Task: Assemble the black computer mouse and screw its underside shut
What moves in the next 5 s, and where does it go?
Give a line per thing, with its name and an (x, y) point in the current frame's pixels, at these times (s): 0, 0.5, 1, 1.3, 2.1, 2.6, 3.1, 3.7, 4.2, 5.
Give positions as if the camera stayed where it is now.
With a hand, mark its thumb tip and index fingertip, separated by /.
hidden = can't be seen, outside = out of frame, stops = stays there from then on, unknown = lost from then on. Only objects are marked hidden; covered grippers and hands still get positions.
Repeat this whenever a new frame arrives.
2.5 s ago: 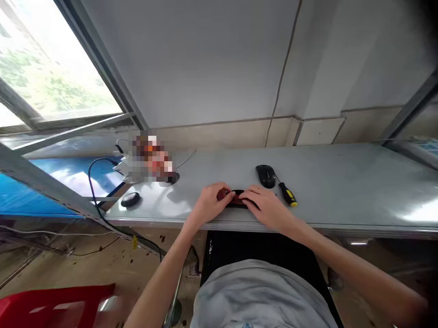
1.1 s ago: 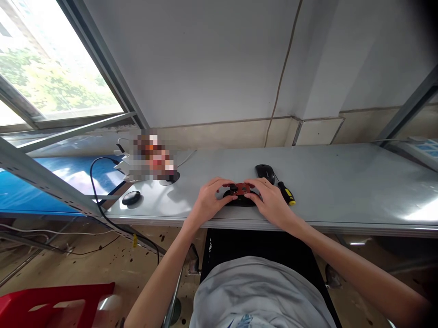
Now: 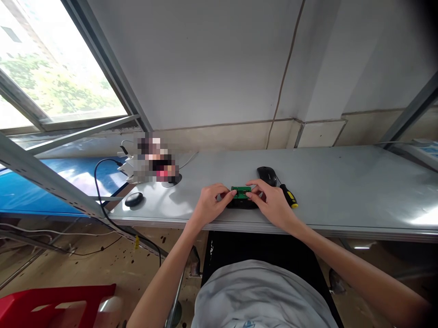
black mouse top shell: (267, 176) (267, 176) (267, 176) (267, 176) (267, 176) (267, 176) (267, 176) (264, 171) (260, 179) (238, 196)
red and green mouse circuit board: (241, 192) (241, 192) (241, 194) (241, 193) (236, 197) (236, 200) (238, 200) (238, 200) (238, 200) hidden
left hand: (235, 191)/(229, 202) (235, 191)/(230, 203) (234, 189)/(226, 203) (237, 191)/(232, 197) (237, 200)/(235, 195) (235, 200)/(236, 195) (237, 181)/(239, 179) (257, 176)/(259, 171) (256, 186)/(249, 175) (243, 206)/(238, 189)
right hand: (249, 194)/(246, 189) (249, 194)/(245, 192) (249, 195)/(247, 193) (251, 196)/(248, 198) (247, 199)/(239, 199) (248, 199)/(240, 201) (269, 173)/(270, 167) (265, 177)/(267, 175) (261, 186)/(255, 175) (249, 205)/(240, 191)

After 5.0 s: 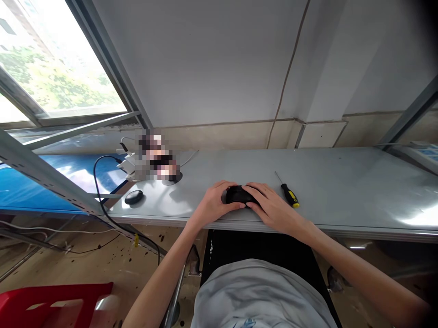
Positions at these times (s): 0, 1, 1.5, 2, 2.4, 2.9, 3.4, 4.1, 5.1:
black mouse base: (242, 205) hidden hidden hidden hidden hidden hidden hidden (248, 184)
black mouse top shell: (242, 194) (243, 196) (243, 197) (244, 198) (244, 198) (244, 198) (244, 196) (244, 196) (248, 178)
left hand: (245, 204)/(240, 187) (245, 208)/(242, 190) (244, 208)/(242, 191) (244, 209)/(243, 191) (244, 209)/(242, 191) (244, 210)/(242, 191) (243, 207)/(241, 190) (243, 205)/(242, 189) (243, 178)/(244, 180)
right hand: (251, 204)/(242, 190) (253, 203)/(242, 189) (252, 205)/(242, 190) (250, 207)/(243, 191) (250, 206)/(242, 191) (251, 205)/(242, 193) (251, 203)/(243, 193) (250, 204)/(242, 191) (257, 184)/(251, 179)

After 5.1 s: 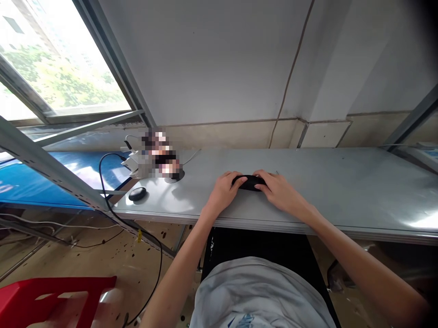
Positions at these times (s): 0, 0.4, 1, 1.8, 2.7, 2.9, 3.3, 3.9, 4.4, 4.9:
black and yellow screwdriver: (290, 192) (290, 192) (290, 192) (290, 192) (275, 181) (274, 178) (279, 177) (287, 178) (289, 173) (292, 174)
left hand: (245, 177)/(246, 179) (244, 177)/(242, 185) (242, 177)/(236, 188) (254, 197)/(250, 180) (256, 197)/(256, 178) (255, 196)/(255, 179) (258, 196)/(256, 178) (256, 192)/(255, 178) (254, 188)/(253, 178) (252, 187)/(252, 179)
right hand: (258, 183)/(253, 178) (260, 182)/(251, 178) (260, 188)/(252, 179) (281, 181)/(279, 173) (274, 185)/(267, 183) (274, 183)/(266, 177) (280, 184)/(269, 171) (285, 185)/(275, 173) (289, 176)/(280, 165) (290, 178)/(283, 166)

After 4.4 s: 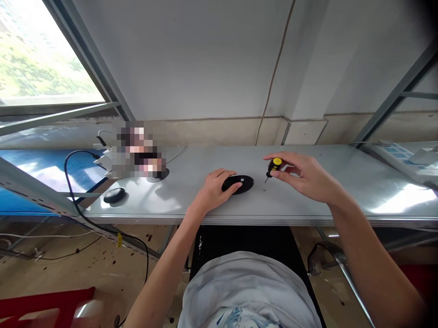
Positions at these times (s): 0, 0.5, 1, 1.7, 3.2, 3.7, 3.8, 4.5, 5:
black and yellow screwdriver: (272, 169) (275, 169) (275, 167) (264, 164) (267, 167) (270, 163) (270, 163) (270, 165) (267, 165)
tiny screw: (264, 190) (264, 190) (264, 185) (245, 180) hidden hidden hidden hidden hidden
left hand: (239, 185)/(239, 174) (238, 183)/(238, 176) (238, 183)/(240, 176) (245, 183)/(245, 181) (247, 186)/(246, 177) (240, 193)/(238, 175) stops
right hand: (272, 172)/(264, 161) (273, 173)/(266, 162) (275, 170)/(269, 157) (267, 168)/(263, 153) (271, 173)/(263, 156) (271, 170)/(264, 153) (271, 170)/(265, 151) (271, 170)/(264, 152) (266, 172)/(260, 157)

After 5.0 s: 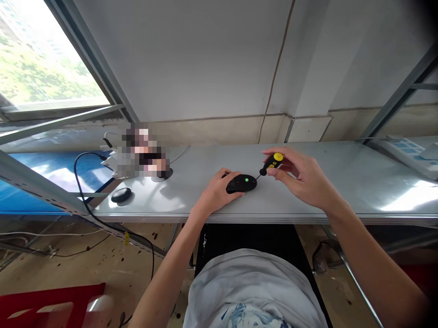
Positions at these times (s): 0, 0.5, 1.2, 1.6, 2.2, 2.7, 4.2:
black and yellow screwdriver: (270, 164) (268, 167) (269, 168) (269, 170) (270, 167) (270, 169) (267, 184)
right hand: (269, 171)/(262, 156) (269, 173)/(260, 160) (276, 167)/(265, 159) (272, 172)/(266, 166) (277, 164)/(269, 157) (277, 167)/(271, 159) (270, 196)/(272, 197)

